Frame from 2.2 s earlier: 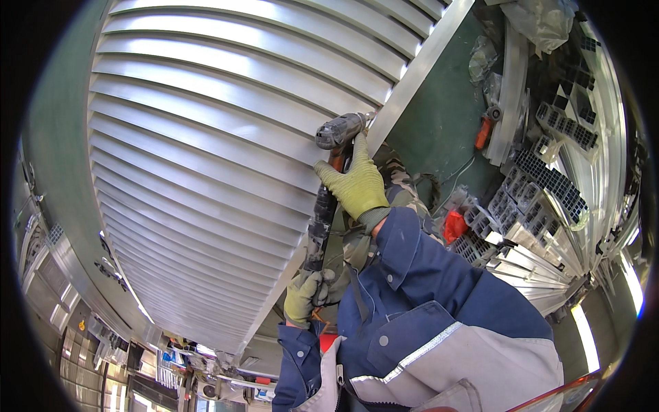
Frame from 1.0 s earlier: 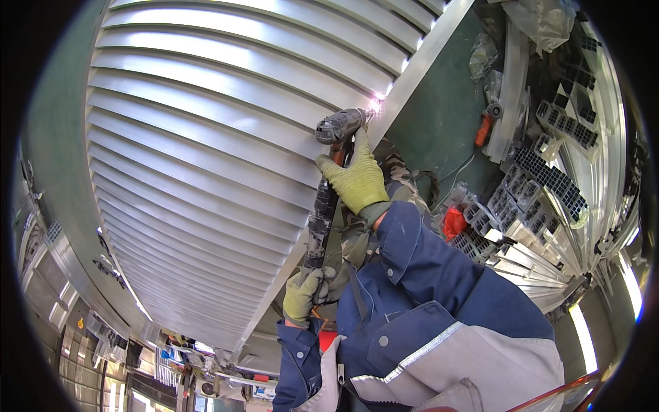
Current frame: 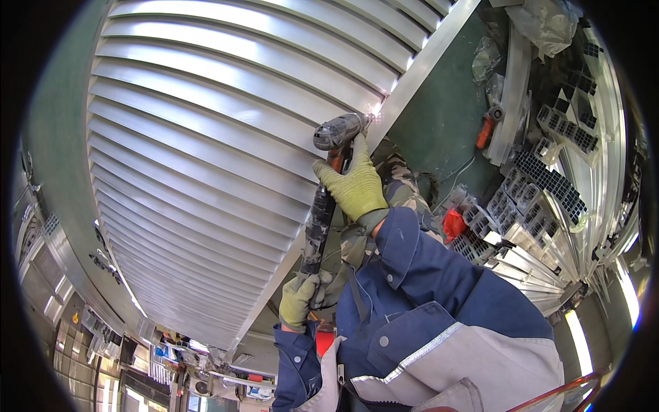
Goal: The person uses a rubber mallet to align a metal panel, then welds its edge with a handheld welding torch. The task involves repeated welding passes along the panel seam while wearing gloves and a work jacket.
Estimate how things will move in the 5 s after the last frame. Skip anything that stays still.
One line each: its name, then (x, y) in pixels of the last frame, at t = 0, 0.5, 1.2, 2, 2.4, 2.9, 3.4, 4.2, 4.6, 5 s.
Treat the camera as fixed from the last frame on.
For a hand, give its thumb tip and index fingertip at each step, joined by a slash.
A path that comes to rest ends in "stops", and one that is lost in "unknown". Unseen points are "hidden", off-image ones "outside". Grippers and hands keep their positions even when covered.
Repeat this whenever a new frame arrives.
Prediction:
handheld laser welding torch with taped cable: (336, 160) (327, 173) (322, 175) (324, 172) (328, 169) (328, 170) (325, 173) (321, 183) (319, 187) (309, 201)
left hand: (313, 277)/(326, 278) (310, 288)/(323, 287) (308, 290)/(320, 289) (304, 281)/(315, 282) (301, 280)/(314, 281) (301, 281)/(313, 281) (299, 284)/(310, 284) (297, 290)/(309, 290) (296, 292)/(308, 292) (293, 300)/(305, 299)
right hand: (317, 167)/(357, 134) (307, 182)/(349, 144) (304, 185)/(345, 148) (307, 180)/(351, 146) (309, 177)/(353, 142) (309, 177)/(350, 147) (307, 182)/(350, 149) (303, 190)/(343, 158) (301, 196)/(341, 163) (293, 210)/(333, 172)

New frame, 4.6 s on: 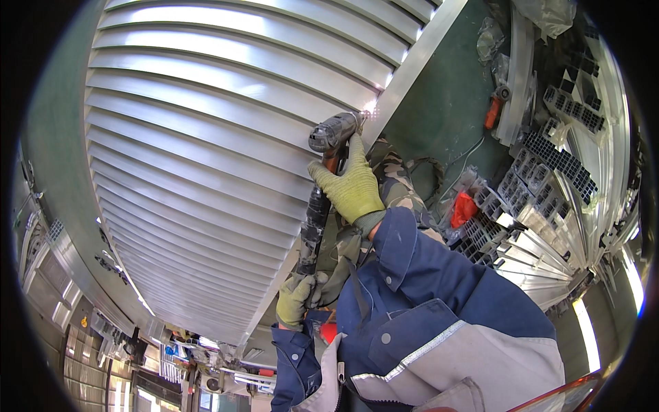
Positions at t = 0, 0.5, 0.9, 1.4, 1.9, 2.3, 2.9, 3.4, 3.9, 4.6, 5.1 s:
handheld laser welding torch with taped cable: (331, 161) (321, 177) (323, 173) (323, 170) (322, 172) (321, 175) (317, 181) (316, 186) (309, 196) stops
left hand: (308, 278)/(321, 277) (306, 287)/(318, 286) (307, 283)/(319, 282) (304, 281)/(315, 281) (303, 282)/(315, 281) (303, 284)/(316, 284) (302, 288)/(315, 287) (301, 290)/(314, 290) (299, 297)/(311, 295) (299, 299)/(311, 296) (296, 293)/(308, 292)
right hand: (312, 169)/(353, 135) (304, 185)/(346, 145) (305, 183)/(344, 148) (305, 181)/(343, 147) (304, 181)/(343, 149) (302, 184)/(343, 149) (302, 189)/(335, 156) (297, 196)/(337, 159) (289, 209)/(329, 166) (289, 213)/(323, 176) (292, 206)/(329, 170)

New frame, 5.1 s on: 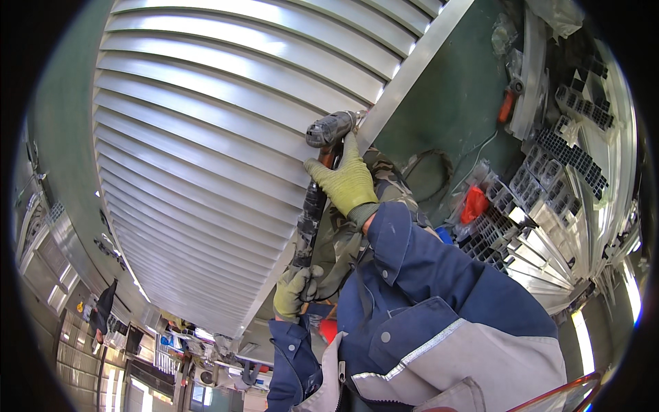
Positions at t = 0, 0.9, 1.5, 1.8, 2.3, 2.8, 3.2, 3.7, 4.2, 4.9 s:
handheld laser welding torch with taped cable: (326, 157) (329, 155) (325, 160) (324, 164) (321, 170) (311, 183) (313, 181) (314, 181) (315, 180) (312, 186)
left hand: (304, 270)/(317, 271) (301, 268)/(313, 269) (299, 272)/(311, 274) (298, 274)/(310, 274) (296, 278)/(310, 279) (292, 285)/(307, 286) (294, 282)/(307, 283) (292, 282)/(305, 282) stops
right hand: (307, 165)/(349, 133) (309, 162)/(351, 133) (307, 167)/(350, 138) (305, 171)/(349, 140) (304, 177)/(346, 146) (292, 191)/(337, 153) (295, 190)/(336, 157) (295, 188)/(332, 160) (295, 189)/(334, 159) (293, 194)/(331, 162)

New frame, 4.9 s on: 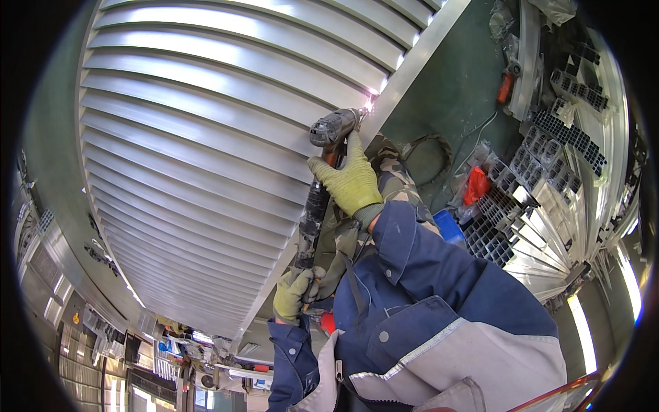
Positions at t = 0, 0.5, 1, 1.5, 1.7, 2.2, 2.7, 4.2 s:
handheld laser welding torch with taped cable: (329, 156) (327, 162) (325, 170) (318, 178) (318, 175) (320, 175) (319, 176) (313, 193)
left hand: (307, 271)/(319, 272) (306, 276)/(318, 276) (305, 278)/(318, 278) (302, 284)/(315, 283) (303, 281)/(316, 281) (303, 282)/(316, 282) (302, 282)/(315, 282) (300, 294)/(312, 293)
right hand: (312, 162)/(350, 130) (308, 170)/(346, 139) (305, 176)/(341, 144) (298, 187)/(335, 153) (300, 184)/(336, 152) (302, 184)/(335, 154) (301, 185)/(335, 155) (294, 203)/(329, 171)

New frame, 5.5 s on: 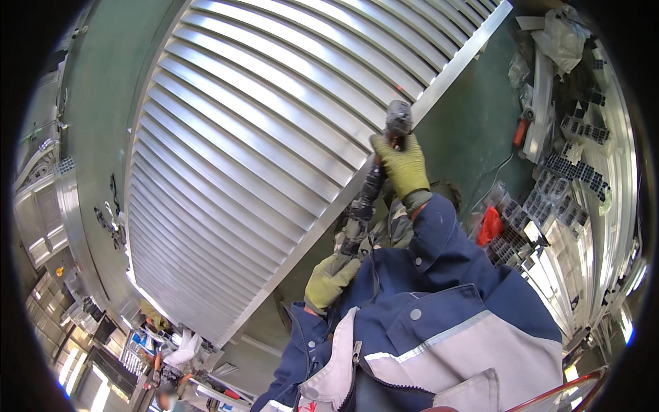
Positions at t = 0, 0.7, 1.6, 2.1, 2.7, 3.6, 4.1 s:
handheld laser welding torch with taped cable: (393, 142) (365, 136) (221, 247) (210, 246) (129, 174) (530, 188) (484, 267)
left hand: (355, 264)/(356, 261) (352, 269)/(352, 245) (293, 261)/(283, 232) (310, 251)/(294, 225) (381, 243)/(371, 200) (395, 274)/(388, 238) (391, 326)/(396, 296)
right hand: (371, 136)/(386, 124) (374, 129)/(376, 114) (205, 290)/(190, 258) (214, 303)/(183, 279) (170, 376)/(107, 266) (538, 216)/(520, 169) (494, 290)/(475, 255)

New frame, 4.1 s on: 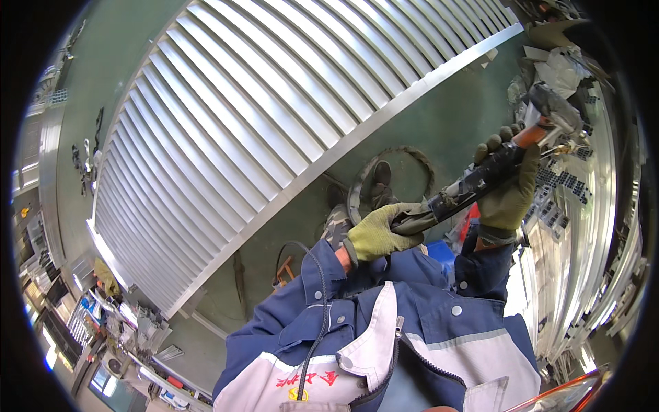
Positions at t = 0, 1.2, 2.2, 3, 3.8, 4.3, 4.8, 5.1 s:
handheld laser welding torch with taped cable: (525, 139) (532, 136) (405, 124) (368, 103) stops
left hand: (421, 242)/(424, 210) (391, 230)/(396, 210) (362, 218)/(352, 205) (324, 178)/(324, 181) (317, 168)/(317, 176) (318, 171)/(320, 175) stops
right hand: (539, 155)/(516, 128) (524, 130)/(487, 84) (394, 114)/(397, 117) (359, 91)/(383, 94) (360, 87)/(382, 94) (363, 86)/(381, 93) (363, 88)/(379, 94) (360, 90)/(377, 97)

